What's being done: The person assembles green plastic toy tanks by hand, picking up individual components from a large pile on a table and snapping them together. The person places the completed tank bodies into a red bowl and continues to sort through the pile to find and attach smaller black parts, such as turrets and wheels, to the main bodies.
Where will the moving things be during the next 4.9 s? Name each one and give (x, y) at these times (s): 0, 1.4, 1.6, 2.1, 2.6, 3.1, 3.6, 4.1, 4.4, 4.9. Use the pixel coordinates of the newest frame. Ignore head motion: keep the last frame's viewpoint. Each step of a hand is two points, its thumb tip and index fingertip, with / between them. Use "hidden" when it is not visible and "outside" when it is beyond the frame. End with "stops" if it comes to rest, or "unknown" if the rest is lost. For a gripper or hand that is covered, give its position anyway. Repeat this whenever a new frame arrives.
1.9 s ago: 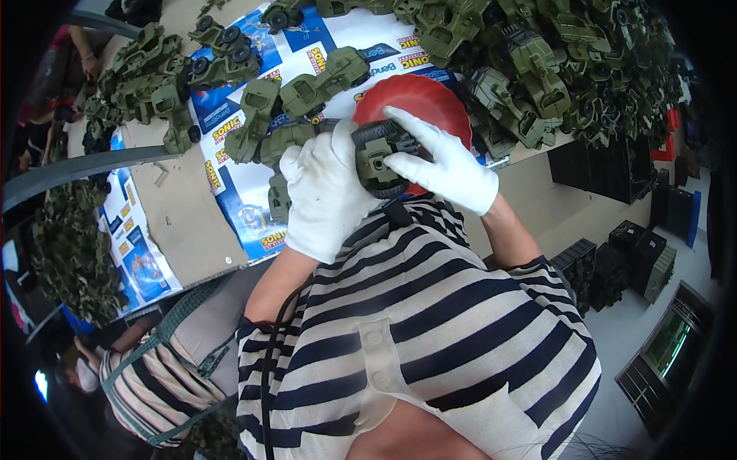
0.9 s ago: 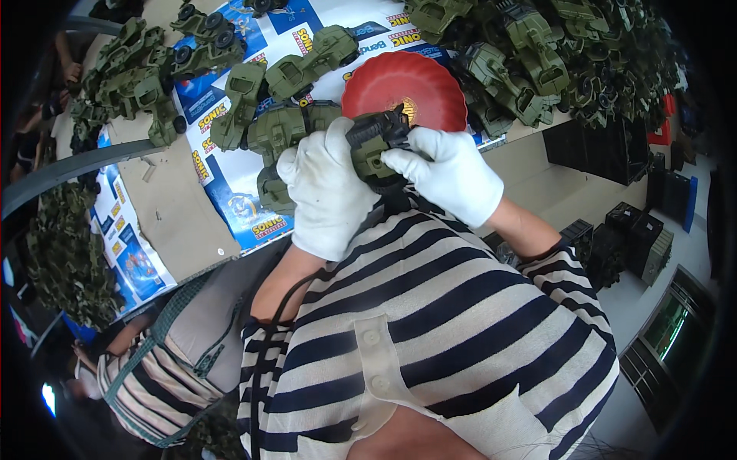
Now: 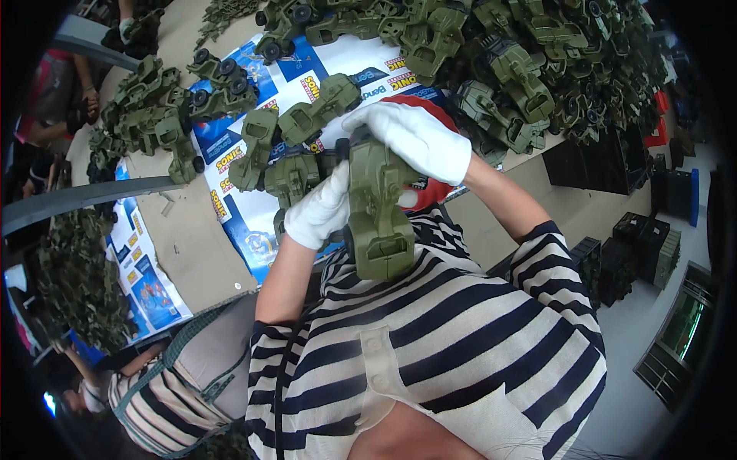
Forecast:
green toy jeep: (379, 207) (400, 240) (398, 227) (366, 103) (376, 69) stops
green toy jeep: hidden hidden hidden (281, 29) (281, 29) (281, 17) (361, 139) (335, 204) (346, 221) (357, 214)
black plastic grille piece: hidden (399, 158) (399, 158) (399, 158) (399, 158) (399, 158) (399, 158) (388, 142) (379, 130) (376, 139)
left hand: (345, 164)/(389, 159) (387, 274)/(370, 207) (385, 257)/(371, 190) (373, 142)/(339, 93) (364, 37)/(331, 32) (269, 48)/(263, 27) (353, 189)/(339, 112) (346, 198)/(328, 152) (364, 221)/(348, 162) (376, 205)/(365, 160)
right hand: (369, 122)/(350, 125) (399, 172)/(368, 193) (390, 152)/(360, 174) (435, 61)/(404, 73) (392, 82)/(415, 62) (405, 112)/(413, 95) (380, 121)/(364, 96) (391, 176)/(387, 153) (392, 116)/(381, 102) (398, 140)/(371, 135)

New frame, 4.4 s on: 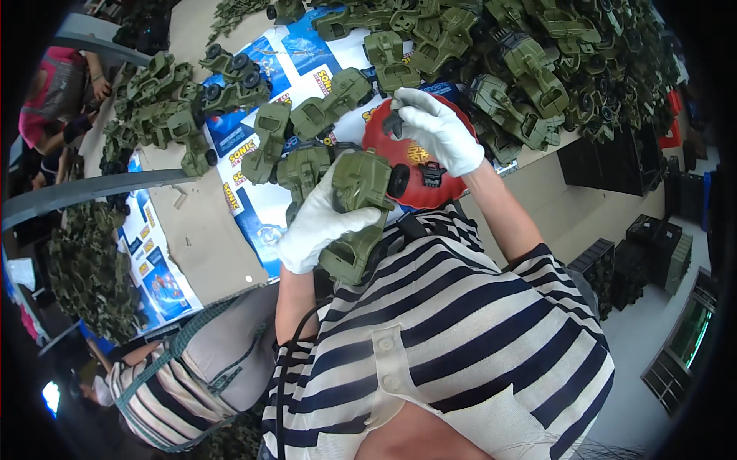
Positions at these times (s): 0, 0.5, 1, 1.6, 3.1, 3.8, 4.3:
green toy jeep: (359, 214) (370, 207) (376, 208) (390, 195) (413, 47) stops
green toy jeep: hidden hidden hidden (283, 39) (279, 25) (363, 103) (344, 170)
left hand: (378, 215)/(363, 155) (390, 198)/(379, 152) unknown
right hand: (408, 109)/(396, 96) (413, 133)/(386, 128) (413, 139)/(388, 130) (410, 106)/(376, 124) (425, 47)/(428, 34) (408, 111)/(390, 75) (432, 167)/(428, 144)

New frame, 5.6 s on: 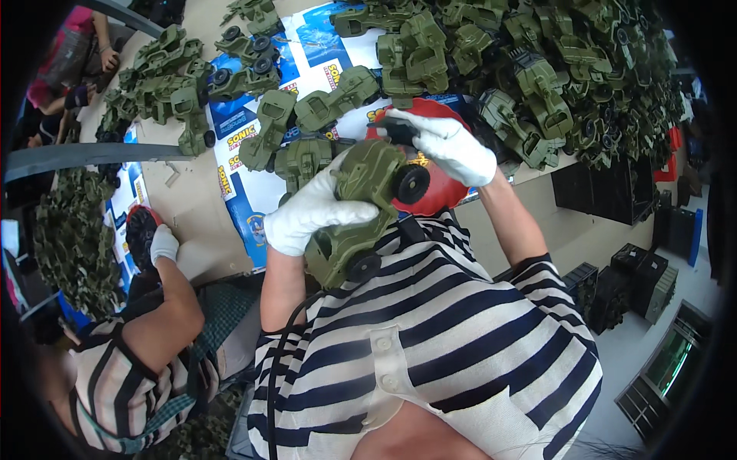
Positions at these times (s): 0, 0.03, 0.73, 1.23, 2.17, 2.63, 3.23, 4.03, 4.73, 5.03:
green toy jeep: (359, 209) (361, 208) (363, 212) (389, 200) (372, 218) (428, 170) (417, 165) stops
green toy jeep: (267, 129) (267, 129) (267, 129) (267, 129) (267, 129) (267, 129) (257, 124) (326, 93) (314, 190) (314, 190)
green toy jeep: (336, 98) (336, 98) (336, 98) (336, 98) (336, 98) (336, 98) (336, 98) (337, 101) (337, 102) (391, 142)
black plastic grille piece: (400, 132) (399, 133) (393, 140) (394, 132) (363, 153) hidden hidden hidden hidden hidden
left hand: (373, 216)/(380, 154) (374, 212)/(379, 153) (381, 210)/(378, 157) (400, 183)/(366, 110) (361, 174)/(352, 140) (281, 133)/(255, 121) (247, 144)/(243, 112) (306, 158)/(271, 140) (303, 192)/(283, 172) (311, 199)/(283, 168)
right hand: (410, 141)/(386, 114) (412, 144)/(387, 118) (411, 157)/(388, 133) (405, 146)/(385, 119) (373, 168)/(369, 139) (441, 110)/(428, 102) (381, 116)/(388, 88) (347, 103)/(358, 82) (358, 85)/(344, 79) (411, 124)/(387, 113)

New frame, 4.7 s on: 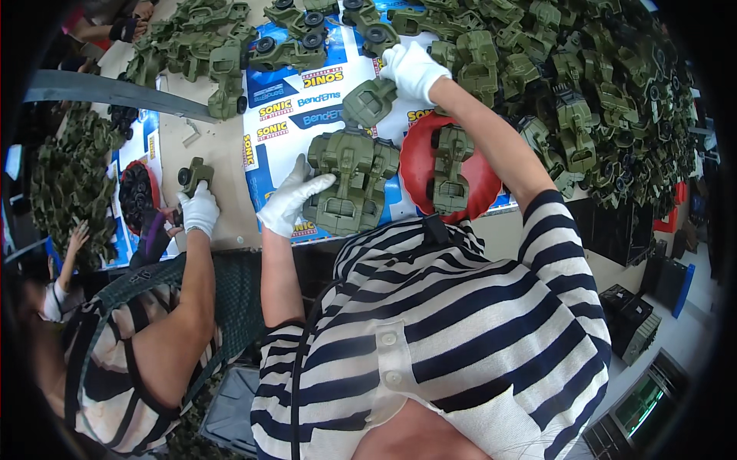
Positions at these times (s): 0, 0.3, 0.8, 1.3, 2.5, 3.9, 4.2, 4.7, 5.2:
red plastic bowl: (451, 166) (451, 166) (451, 166) (451, 166) (422, 170) (485, 210) (499, 211) (586, 251) (634, 252)
green toy jeep: (340, 178) (340, 178) (332, 179) (332, 187) (377, 204) (470, 250) (495, 264) (568, 273) (630, 261)
green toy jeep: (378, 97) (431, 146) (386, 189) (388, 187) (436, 206) (495, 252) (514, 267) (562, 293) (614, 279)
left hand: (331, 179)/(309, 155) (339, 187)/(311, 151) (326, 175)/(322, 162) (326, 180)/(321, 162) (372, 196)/(376, 186) (468, 252)/(460, 213) (502, 279)/(475, 204) (578, 271)/(574, 237) (634, 262)/(633, 239)
right hand: (402, 85)/(389, 75) (453, 133)/(433, 117) (394, 178)/(394, 176) (383, 196)/(382, 162) (476, 212)/(456, 168) (517, 267)/(508, 228) (532, 285)/(521, 251) (591, 311)/(588, 282) (641, 288)/(633, 273)

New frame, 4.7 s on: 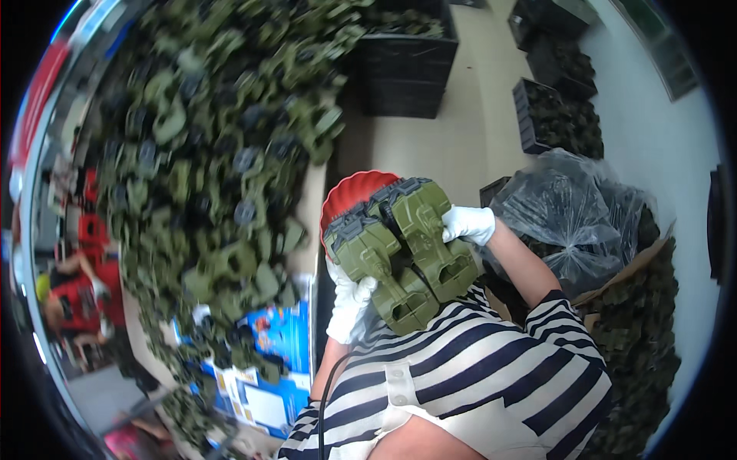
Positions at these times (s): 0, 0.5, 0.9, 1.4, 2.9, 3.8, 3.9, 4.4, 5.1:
red plastic bowl: (371, 219) (424, 72) (475, 35) (479, 5) outside outside outside outside outside
green toy jeep: (378, 270) (427, 93) (475, 42) (484, 7) outside hidden hidden hidden hidden
green toy jeep: (435, 238) (465, 110) (512, 69) (508, 19) outside outside stops
left hand: (371, 265)/(347, 240) (425, 87)/(401, 79) (471, 35)/(454, 33) (480, 1)/(461, 7) outside outside outside outside outside
right hand: (441, 243)/(418, 212) (473, 64)/(455, 73) (512, 29)/(501, 42) outside/(496, 4) outside outside outside outside outside

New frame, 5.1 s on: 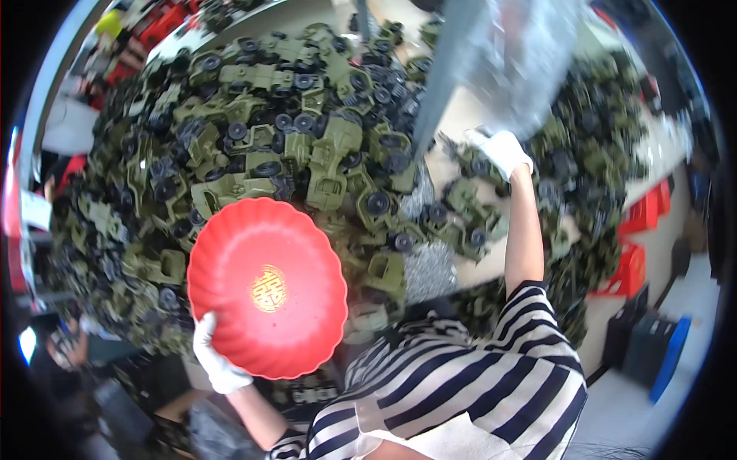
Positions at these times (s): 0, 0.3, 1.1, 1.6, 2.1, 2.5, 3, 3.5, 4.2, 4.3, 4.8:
red plastic bowl: (268, 287) (336, 271) (408, 229) (425, 226) (436, 227) (432, 228) (435, 228) (464, 222) (445, 212) (448, 208) (457, 209)
green toy jeep: hidden (348, 78) (348, 78) (377, 92) (434, 63) stops
green toy jeep: hidden (391, 151) (391, 151) (391, 151) (391, 151) (390, 155) (450, 91) (470, 75) stops
left hand: (207, 317)/(211, 300) (268, 300)/(254, 273) (368, 253)/(353, 220) (403, 253)/(389, 209) (415, 246)/(404, 208) (414, 243)/(399, 212) (414, 243)/(399, 212) (430, 236)/(416, 217) (412, 230)/(398, 213) (417, 226)/(401, 214) (411, 234)/(398, 218)
right hand: (468, 138)/(477, 137) (367, 55)/(376, 63) (404, 106)/(381, 70) (400, 74)/(372, 56) (441, 94)/(417, 79) (412, 141)/(377, 142) (476, 92)/(453, 86) (471, 115)/(465, 105) (404, 136)/(381, 102) (399, 136)/(379, 107) (401, 118)/(385, 102)

